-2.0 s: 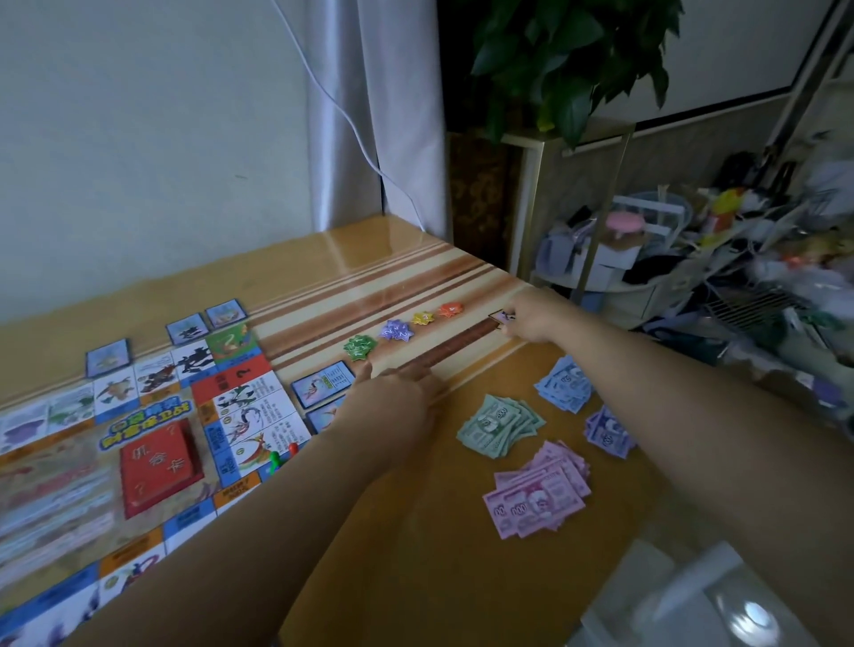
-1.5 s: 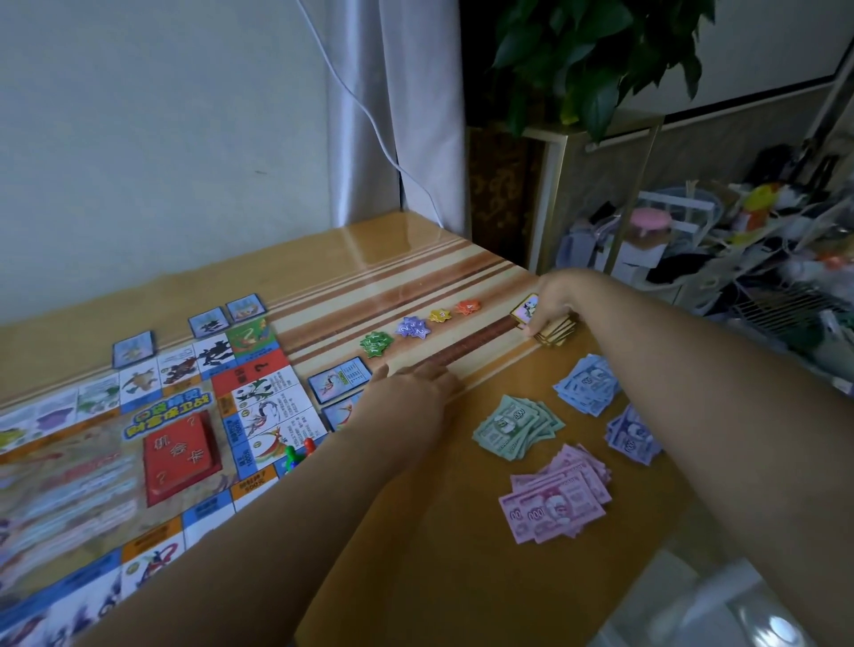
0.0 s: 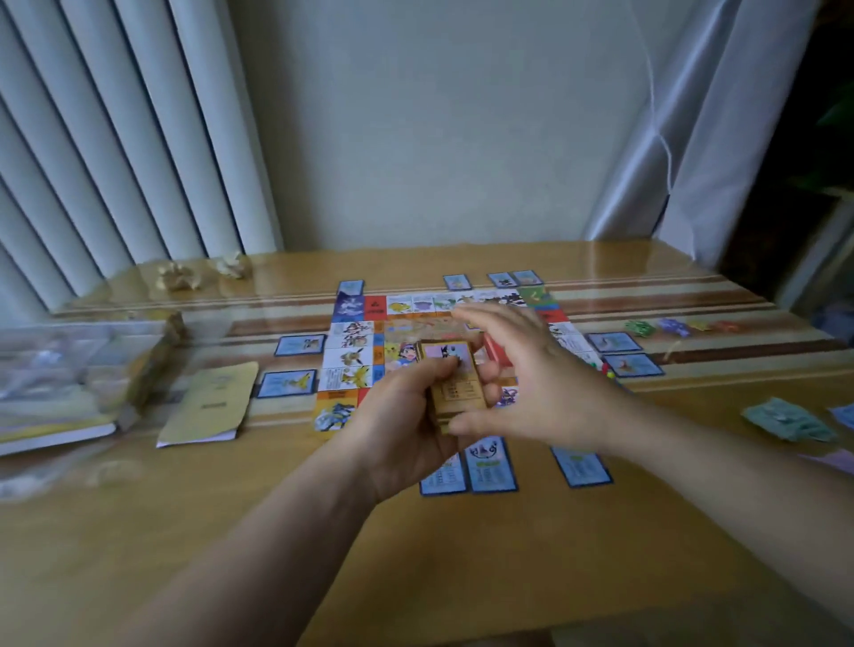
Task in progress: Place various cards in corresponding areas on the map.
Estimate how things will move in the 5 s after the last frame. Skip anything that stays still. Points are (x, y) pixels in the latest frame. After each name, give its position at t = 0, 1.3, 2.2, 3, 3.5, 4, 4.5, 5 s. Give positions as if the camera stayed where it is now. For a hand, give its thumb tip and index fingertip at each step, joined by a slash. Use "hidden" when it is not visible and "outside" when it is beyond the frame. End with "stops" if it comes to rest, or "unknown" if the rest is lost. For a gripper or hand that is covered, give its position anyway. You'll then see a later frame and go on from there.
stack of yellow cards: (452, 384) (453, 367) (507, 288) (503, 304) (500, 319) (469, 312) (417, 248) hidden
yellow card with green-and-black creature: hidden (459, 363) (542, 280) (596, 320) stops
yellow card with red creature: hidden hidden hidden (501, 298) (509, 312) (508, 323) (486, 255) (477, 276)
left hand: (461, 360)/(492, 362) (465, 367)/(488, 360) (526, 283)/(532, 283) (509, 297)/(516, 292) (513, 323)/(519, 311) (495, 319)/(489, 319) (429, 252)/(435, 255) (440, 282)/(463, 265)
right hand: (440, 427)/(438, 308) (455, 390)/(466, 310) (548, 299)/(545, 307) (595, 312)/(593, 307) (535, 275)/(531, 287) (508, 320)/(506, 301) (499, 261)/(491, 256) (482, 275)/(476, 274)

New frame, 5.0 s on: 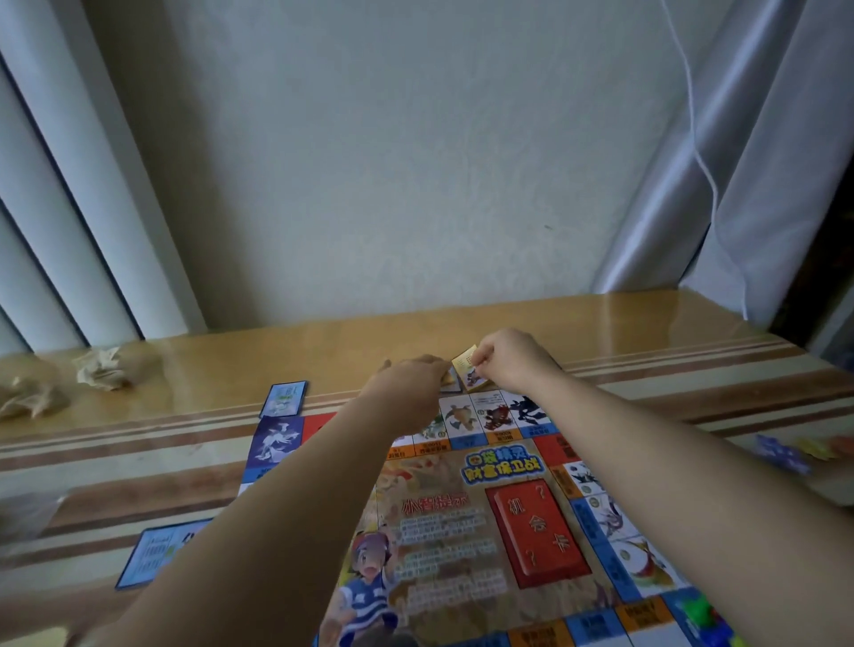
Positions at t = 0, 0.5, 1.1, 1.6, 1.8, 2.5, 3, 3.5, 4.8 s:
stack of yellow cards: hidden hidden hidden hidden hidden (472, 392) (421, 470) (355, 379) outside
yellow Lucario card: hidden hidden hidden hidden hidden (457, 375) (453, 389) (421, 363) (342, 543)
yellow card with pale green creature: hidden hidden hidden hidden hidden hidden hidden (342, 363) outside
left hand: (418, 388)/(450, 355) (457, 397)/(482, 373) (459, 392)/(478, 378) (458, 396)/(473, 382) (456, 397)/(473, 381) (411, 280)/(549, 380) (470, 439)/(531, 426) (433, 409)/(448, 381) outside
right hand: (478, 366)/(468, 364) (514, 369)/(504, 357) (518, 386)/(509, 358) (512, 387)/(511, 361) (514, 382)/(513, 355) (493, 326)/(498, 350) (485, 404)/(513, 417) (501, 380)/(511, 377) outside/(331, 612)

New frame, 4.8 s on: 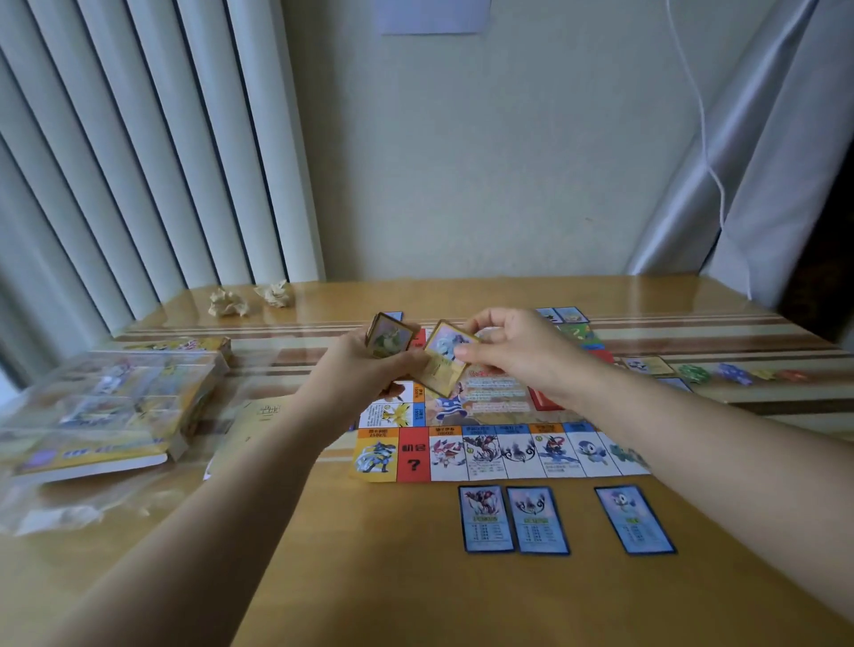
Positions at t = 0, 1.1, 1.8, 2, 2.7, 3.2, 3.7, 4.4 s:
stack of yellow cards: (388, 339) (357, 428) (447, 356) (462, 407) (419, 281) hidden hidden hidden
yellow Lucario card: (444, 358) (370, 515) stops
yellow card with pale green creature: (388, 336) (363, 424) (474, 369) (486, 427) (478, 318) (465, 316) stops
yellow Pikachu card: hidden hidden (446, 352) (462, 403) hidden hidden hidden hidden
left hand: (426, 353)/(420, 354) (360, 424)/(390, 401) (477, 375)/(484, 358) (490, 434)/(491, 416) (439, 289)/(439, 285) (439, 313)/(459, 298) (464, 328)/(484, 313) (467, 325)/(487, 318)
right hand: (452, 352)/(456, 340) (405, 405)/(407, 410) (478, 354)/(492, 350) (487, 416)/(499, 413) (486, 308)/(488, 302) (466, 305)/(467, 312) (504, 322)/(494, 312) (504, 325)/(496, 311)

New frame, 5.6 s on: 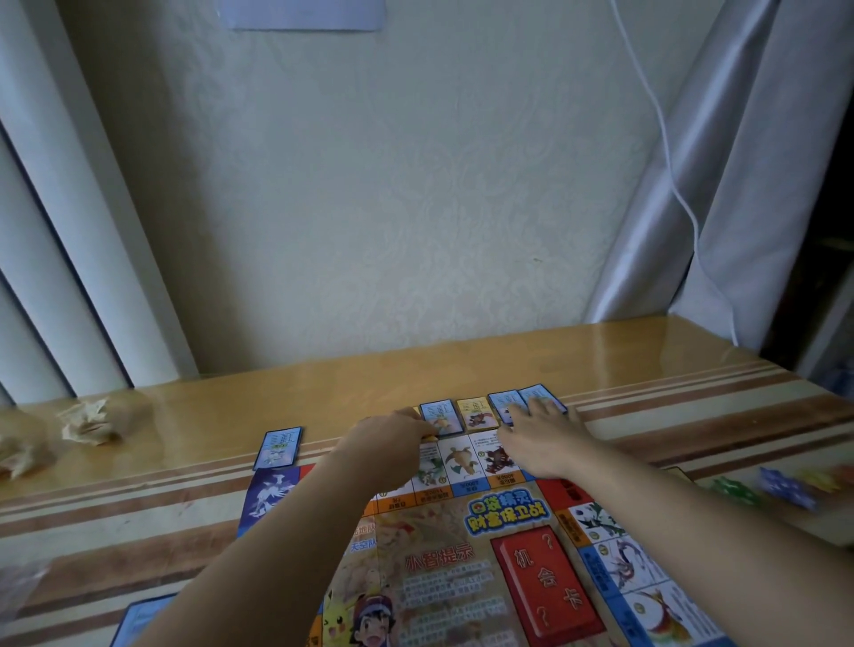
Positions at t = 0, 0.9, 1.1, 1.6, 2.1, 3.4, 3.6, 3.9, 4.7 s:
stack of yellow cards: hidden (430, 503) (393, 475) (204, 489) (135, 527) (145, 510) (120, 509) (173, 531) hidden
yellow Pikachu card: hidden (436, 516) (441, 481) (271, 588) (326, 434) (337, 440) stops
yellow card with pink Sylveon: hidden hidden hidden hidden (59, 577) (82, 545) (93, 563) (159, 625) hidden
yellow card with blue Greninja: hidden hidden hidden hidden hidden hidden (114, 504) (172, 528) hidden
left hand: (411, 443)/(441, 421) (355, 335)/(558, 465) (440, 392)/(536, 411) (327, 527)/(312, 531) (96, 489)/(172, 466) (176, 508)/(181, 472) (183, 518)/(177, 498) (249, 552)/(240, 552) outside
right hand: (500, 422)/(510, 399) (434, 450)/(486, 456) (445, 381)/(501, 423) (291, 504)/(340, 444) (358, 433)/(334, 436) (167, 424)/(191, 442) (157, 489)/(200, 484) (230, 519)/(266, 523) outside

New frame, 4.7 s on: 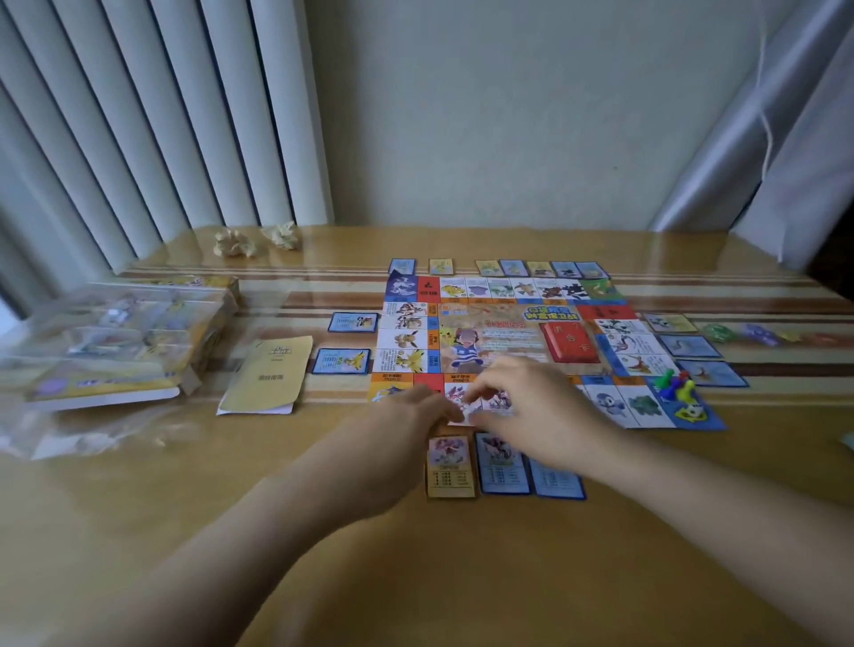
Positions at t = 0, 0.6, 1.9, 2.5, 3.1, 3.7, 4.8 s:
stack of yellow cards: hidden hidden (522, 406) (522, 278) (538, 429) (559, 511) (514, 417)
yellow card with blue Greninja: hidden hidden (520, 403) (545, 287) (604, 475) (598, 476) (599, 464)
left hand: (432, 421)/(471, 400) (443, 493)/(500, 440) (493, 311)/(577, 367) (552, 282)/(570, 269) (533, 424)/(564, 413) (540, 501)/(597, 459) (514, 339)/(566, 367)
right hand: (458, 410)/(455, 397) (497, 524)/(490, 444) (533, 379)/(551, 383) (551, 267)/(567, 276) (597, 447)/(589, 438) (607, 539)/(583, 455) (616, 484)/(597, 403)

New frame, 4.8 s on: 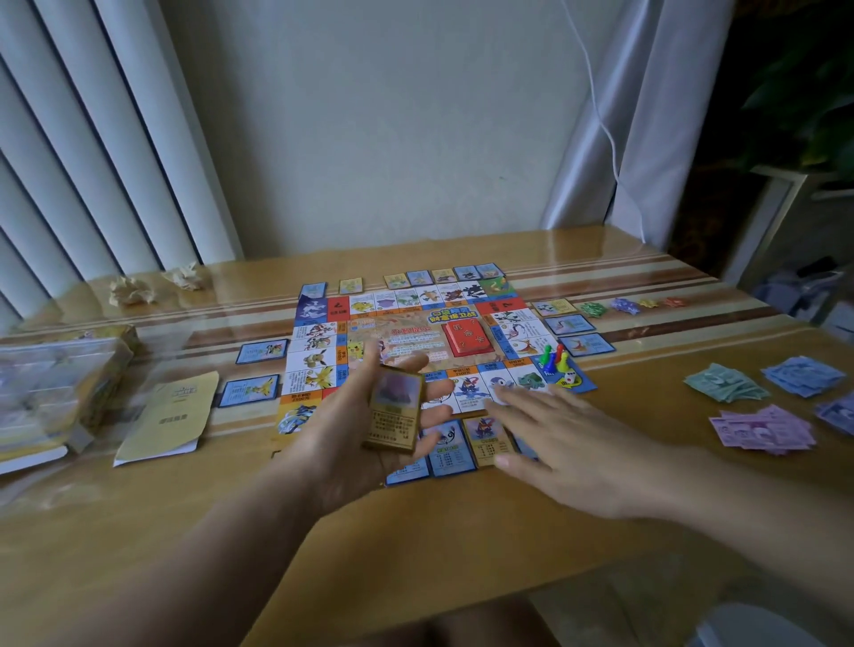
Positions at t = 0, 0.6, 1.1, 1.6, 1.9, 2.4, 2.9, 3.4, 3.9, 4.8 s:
stack of yellow cards: (394, 408) (419, 412) (350, 291) hidden hidden hidden (329, 254) (353, 238) (405, 248) (530, 452)
yellow card with purple Ditto: (394, 408) (428, 406) (379, 312) (382, 253) (373, 281) (373, 285) hidden hidden hidden (388, 275)
yellow card with green Bulbasaur: hidden hidden (338, 280) hidden hidden hidden (322, 242) (344, 220) (426, 243) (578, 421)
left hand: (382, 339)/(435, 357) (436, 383)/(461, 388) (367, 298)/(378, 283) (318, 264)/(334, 257) (330, 292)/(359, 278) (334, 299)/(358, 288) (323, 205)/(348, 231) (342, 186)/(392, 216) (427, 247)/(439, 243) (509, 443)/(551, 419)
right hand: (487, 450)/(474, 385) (431, 383)/(441, 390) (385, 303)/(393, 287) (386, 244)/(383, 245) (380, 272)/(379, 281) (371, 276)/(371, 280) (368, 221)/(355, 225) (354, 212)/(373, 222) (427, 231)/(425, 235) (559, 406)/(559, 393)

